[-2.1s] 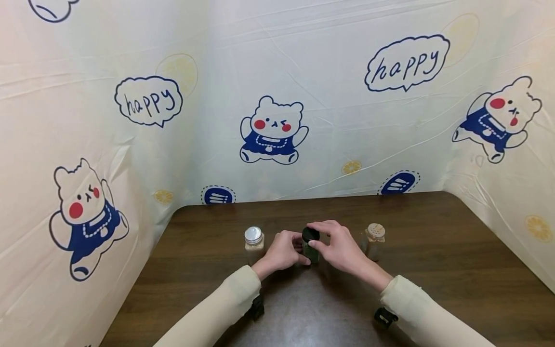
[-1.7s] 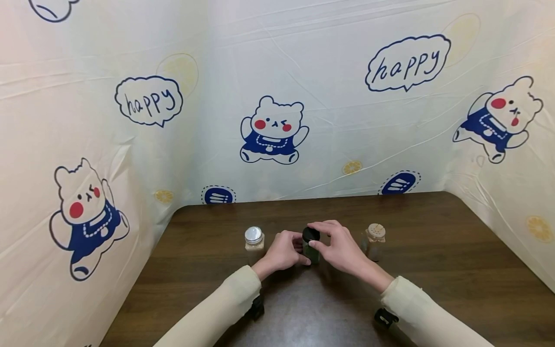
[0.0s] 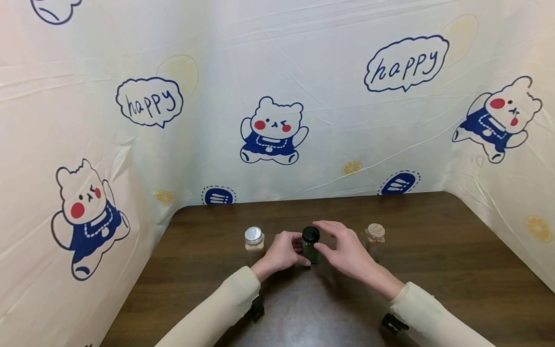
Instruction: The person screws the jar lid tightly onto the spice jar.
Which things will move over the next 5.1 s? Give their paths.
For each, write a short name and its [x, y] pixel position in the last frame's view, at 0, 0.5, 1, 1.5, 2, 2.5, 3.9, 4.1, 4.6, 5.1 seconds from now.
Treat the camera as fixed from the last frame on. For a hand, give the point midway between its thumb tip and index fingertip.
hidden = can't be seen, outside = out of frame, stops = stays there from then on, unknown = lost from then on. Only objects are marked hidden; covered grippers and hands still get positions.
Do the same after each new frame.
left hand: [304, 253] [301, 247] [298, 248] [297, 252] [295, 253] [300, 257] [325, 268] [326, 267] [334, 267] [339, 266]
right hand: [305, 235] [307, 235] [309, 237] [311, 238] [311, 241] [313, 243] [328, 249] [330, 249] [334, 253] [339, 256]

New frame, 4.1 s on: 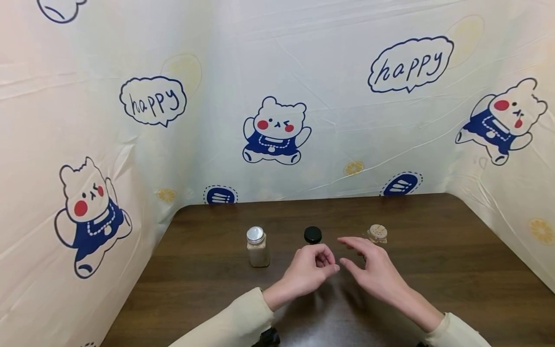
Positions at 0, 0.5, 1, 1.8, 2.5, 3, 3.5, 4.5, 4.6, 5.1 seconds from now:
left hand: [329, 268] [336, 268] [341, 266] [344, 266] [347, 265] [349, 260] [352, 258] [352, 250] [353, 249] [357, 246]
right hand: [332, 250] [337, 254] [342, 256] [352, 261] [362, 264] [370, 267] [375, 273] [382, 288] stops

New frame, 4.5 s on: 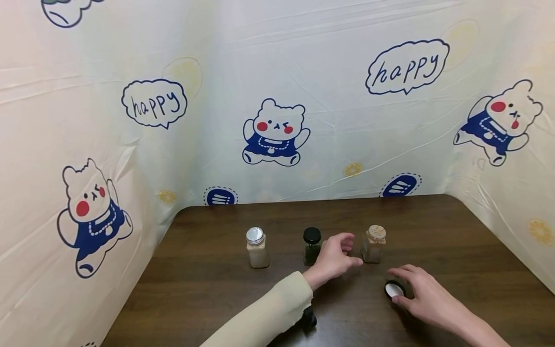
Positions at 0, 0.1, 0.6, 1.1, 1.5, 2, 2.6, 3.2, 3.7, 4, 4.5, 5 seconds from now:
left hand: [351, 250] [352, 249] [356, 246] [362, 248] [363, 247] stops

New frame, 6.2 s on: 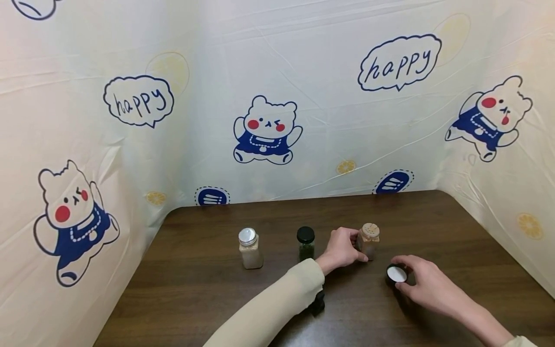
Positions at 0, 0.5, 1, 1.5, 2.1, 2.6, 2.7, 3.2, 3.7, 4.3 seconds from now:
black jar lid with white liner: [396, 274] [396, 267] [397, 262] [396, 256] [395, 250] [392, 244] [391, 243] [390, 241] stops
right hand: [385, 276] [386, 269] [384, 262] [384, 256] [382, 250] [379, 245] [379, 243] [378, 241] [377, 239] [376, 237]

